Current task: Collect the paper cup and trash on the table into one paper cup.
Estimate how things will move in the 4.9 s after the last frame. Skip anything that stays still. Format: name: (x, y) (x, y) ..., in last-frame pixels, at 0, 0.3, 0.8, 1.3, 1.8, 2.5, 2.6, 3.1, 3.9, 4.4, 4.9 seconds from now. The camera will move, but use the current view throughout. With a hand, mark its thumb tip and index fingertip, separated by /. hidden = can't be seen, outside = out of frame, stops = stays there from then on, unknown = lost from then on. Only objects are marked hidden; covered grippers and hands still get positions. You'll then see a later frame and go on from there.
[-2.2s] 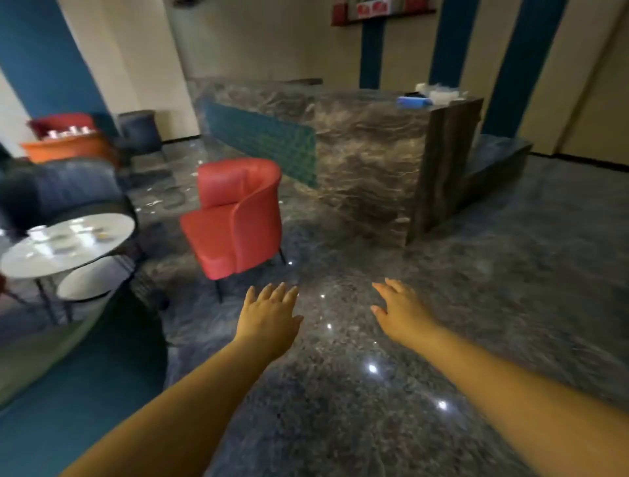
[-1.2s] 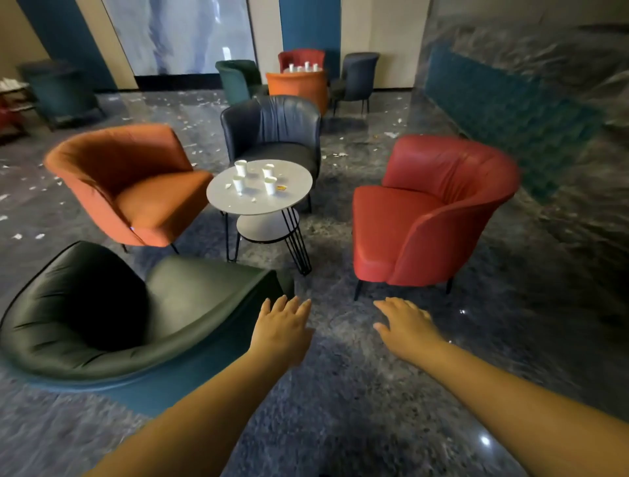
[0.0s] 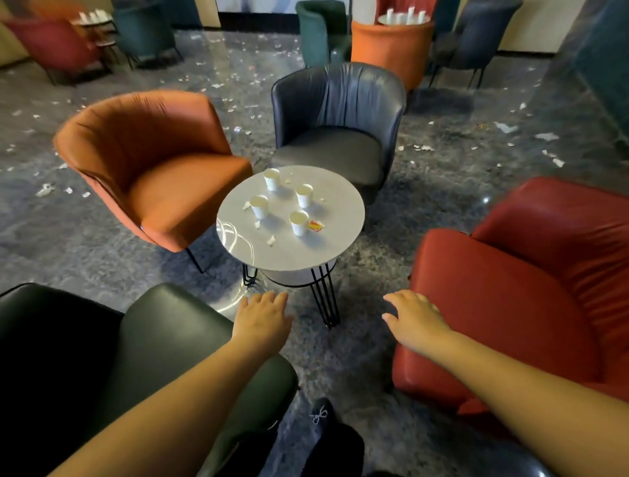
white paper cup: (299, 223) (299, 223) (299, 223) (299, 223) (298, 224) (304, 182) (303, 186) (309, 200) (281, 178) (279, 197) (280, 198)
white paper cup: (259, 207) (259, 207) (259, 207) (259, 207) (259, 207) (261, 186) (261, 178) (269, 162) (270, 179) hidden hidden
white paper scrap: (247, 206) (247, 206) (247, 206) (247, 206) (247, 206) hidden hidden hidden hidden (249, 203) (262, 183)
left hand: (293, 310)/(286, 289) (283, 253)/(278, 239) (269, 220)/(261, 210) (264, 203)/(254, 193) (265, 209)/(262, 189) (266, 193)/(261, 178) (266, 185)/(259, 171) (273, 173)/(266, 158) (258, 196)/(252, 187) (248, 203)/(249, 200) (260, 185)/(259, 184)
right hand: (383, 312)/(384, 294) (360, 252)/(362, 240) (330, 212)/(330, 203) (303, 199)/(303, 190) (293, 230)/(293, 212) (295, 183)/(308, 168) (295, 187)/(307, 172) (302, 202)/(311, 188) (273, 179)/(284, 164) (271, 201)/(279, 184) (272, 202)/(280, 187)

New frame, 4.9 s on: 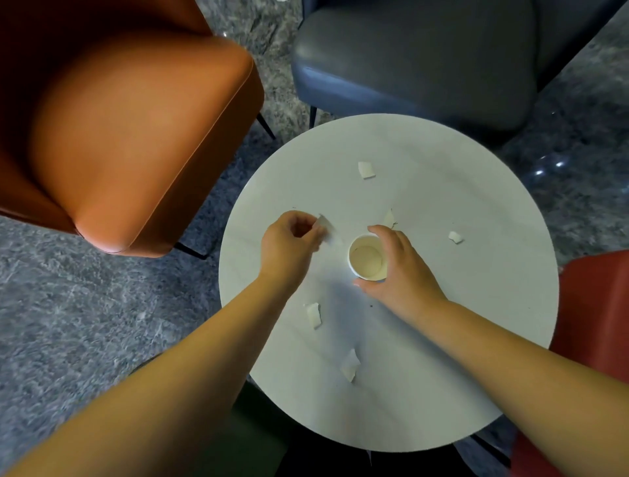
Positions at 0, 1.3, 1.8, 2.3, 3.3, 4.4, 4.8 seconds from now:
white paper cup: (368, 258) (373, 260) (387, 267) (407, 293) (521, 299) (506, 311) (477, 286)
red and yellow wrapper: (446, 324) (446, 324) (446, 324) (446, 324) (446, 324) (458, 289) (473, 289)
white paper scrap: (313, 315) (344, 245) hidden hidden hidden hidden hidden
left hand: (318, 227)/(316, 228) (337, 245)/(332, 247) (347, 338)/(346, 322) (361, 356)/(354, 349) (447, 344)/(440, 314) (465, 289)/(452, 297) (454, 255)/(457, 255)
right hand: (353, 279)/(369, 227) (360, 283)/(372, 229) (375, 292)/(388, 236) (395, 320)/(406, 261) (498, 319)/(528, 263) (486, 329)/(511, 276) (455, 305)/(488, 249)

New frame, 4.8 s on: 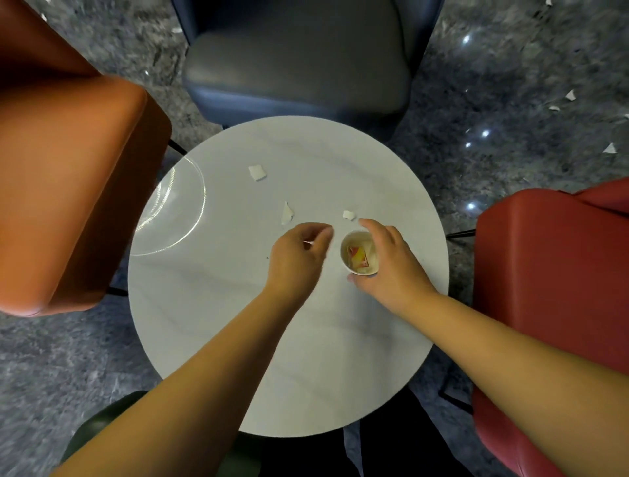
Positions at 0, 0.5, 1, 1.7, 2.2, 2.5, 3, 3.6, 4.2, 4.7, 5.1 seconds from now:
white paper cup: (360, 253) (368, 234) (377, 222) (397, 215) (378, 205) (358, 202) (353, 204) (350, 219) (360, 226) (536, 223) outside
red and yellow wrapper: (358, 257) (365, 239) (376, 227) (397, 220) (378, 209) (358, 207) (352, 208) (348, 223) (356, 232) hidden hidden
white paper scrap: (287, 213) (286, 207) (308, 204) hidden hidden hidden hidden hidden hidden hidden hidden
small white paper scrap: (349, 214) (349, 214) (349, 214) (350, 213) (365, 187) hidden hidden hidden hidden hidden hidden
square white paper scrap: (258, 172) (258, 172) (258, 172) (258, 172) (258, 172) (258, 172) (273, 183) (290, 214) hidden hidden hidden
left hand: (328, 230)/(331, 229) (290, 209)/(280, 199) (312, 206)/(305, 202) (353, 217)/(351, 209) (366, 183)/(372, 180) (283, 177)/(285, 174) (280, 188)/(272, 181) (288, 212)/(287, 214) (286, 212)/(297, 209) (417, 207)/(412, 192) (557, 207)/(539, 187)
right hand: (347, 275)/(361, 218) (353, 257)/(374, 208) (363, 245)/(379, 195) (386, 237)/(401, 189) (365, 227)/(379, 176) (348, 226)/(359, 177) (341, 229)/(355, 179) (338, 243)/(351, 191) (346, 250)/(364, 196) (505, 245)/(555, 196) outside

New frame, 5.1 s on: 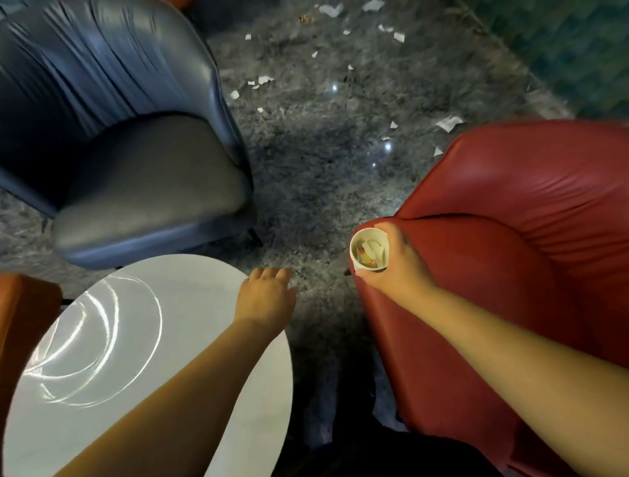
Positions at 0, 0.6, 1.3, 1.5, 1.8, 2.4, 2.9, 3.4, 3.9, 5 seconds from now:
white paper cup: (370, 250) (379, 180) (327, 34) (318, 13) outside outside outside outside outside outside
left hand: (293, 283)/(287, 267) (310, 207)/(304, 196) (273, 65)/(271, 61) (272, 45)/(270, 39) (271, 4)/(268, 4) outside outside outside outside outside
right hand: (356, 273)/(374, 230) (364, 202)/(384, 161) (311, 48)/(332, 20) (305, 26)/(323, 0) outside outside outside outside outside outside

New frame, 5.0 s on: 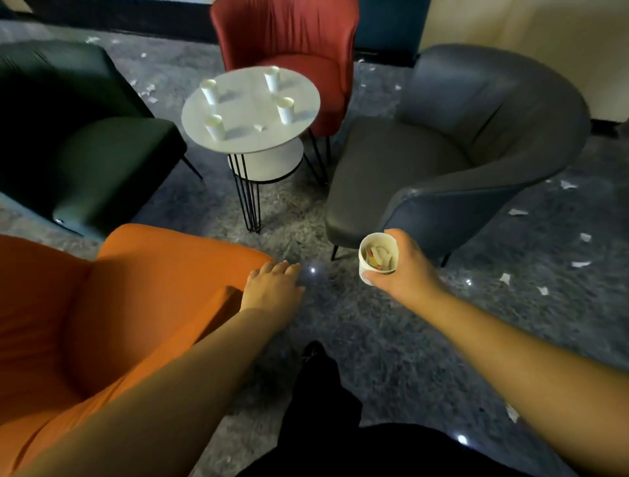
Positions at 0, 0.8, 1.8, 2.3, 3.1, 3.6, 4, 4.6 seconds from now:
white paper cup: (378, 255) (316, 115) (279, 68) (276, 91) (285, 76) (293, 84) (280, 58) (266, 91)
white paper cup: (286, 109) (286, 109) (286, 109) (286, 109) (286, 109) (288, 97) (272, 71) hidden
white paper cup: (215, 127) (215, 127) (215, 127) (215, 127) (249, 94) (267, 95) (267, 94) hidden
left hand: (302, 283)/(298, 261) (264, 144)/(259, 135) (223, 105)/(215, 90) (221, 135)/(220, 117) (254, 101)/(245, 87) (268, 103)/(264, 86) (264, 104)/(257, 86) (216, 85)/(205, 67)
right hand: (362, 275)/(381, 236) (306, 127)/(316, 102) (270, 78)/(281, 59) (267, 99)/(279, 84) (276, 86)/(286, 70) (286, 94)/(292, 80) (270, 65)/(283, 52) (262, 99)/(266, 84)

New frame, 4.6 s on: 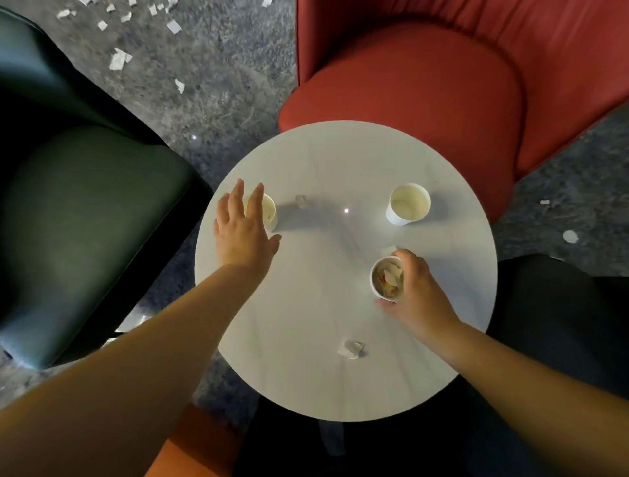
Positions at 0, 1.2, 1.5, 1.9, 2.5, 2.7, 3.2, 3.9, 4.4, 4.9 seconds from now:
white paper cup: (389, 278) (494, 251) (453, 227) (381, 236) (342, 260) (356, 266) (389, 266) (455, 277) (455, 276) (431, 279)
white paper cup: (267, 212) (410, 212) (373, 236) (337, 256) hidden hidden hidden hidden hidden hidden
white paper scrap: (301, 202) (301, 202) (301, 202) (301, 202) (301, 202) (299, 199) (358, 220) hidden hidden hidden
white paper scrap: (389, 250) (389, 250) hidden hidden hidden hidden hidden (385, 241) (407, 247) hidden
left hand: (275, 233)/(255, 184) (405, 232)/(417, 186) (373, 257)/(376, 198) (334, 280)/(325, 219) (294, 222)/(286, 189) (302, 205)/(295, 187) (360, 218)/(351, 219) (396, 251)/(390, 237) (411, 245)/(406, 248) (362, 277)/(367, 269)
right hand: (375, 301)/(391, 252) (450, 253)/(505, 226) (409, 240)/(463, 196) (350, 261)/(385, 209) (334, 280)/(344, 236) (340, 284)/(359, 242) (366, 282)/(391, 244) (429, 296)/(463, 254) (434, 294)/(460, 252) (415, 300)/(436, 249)

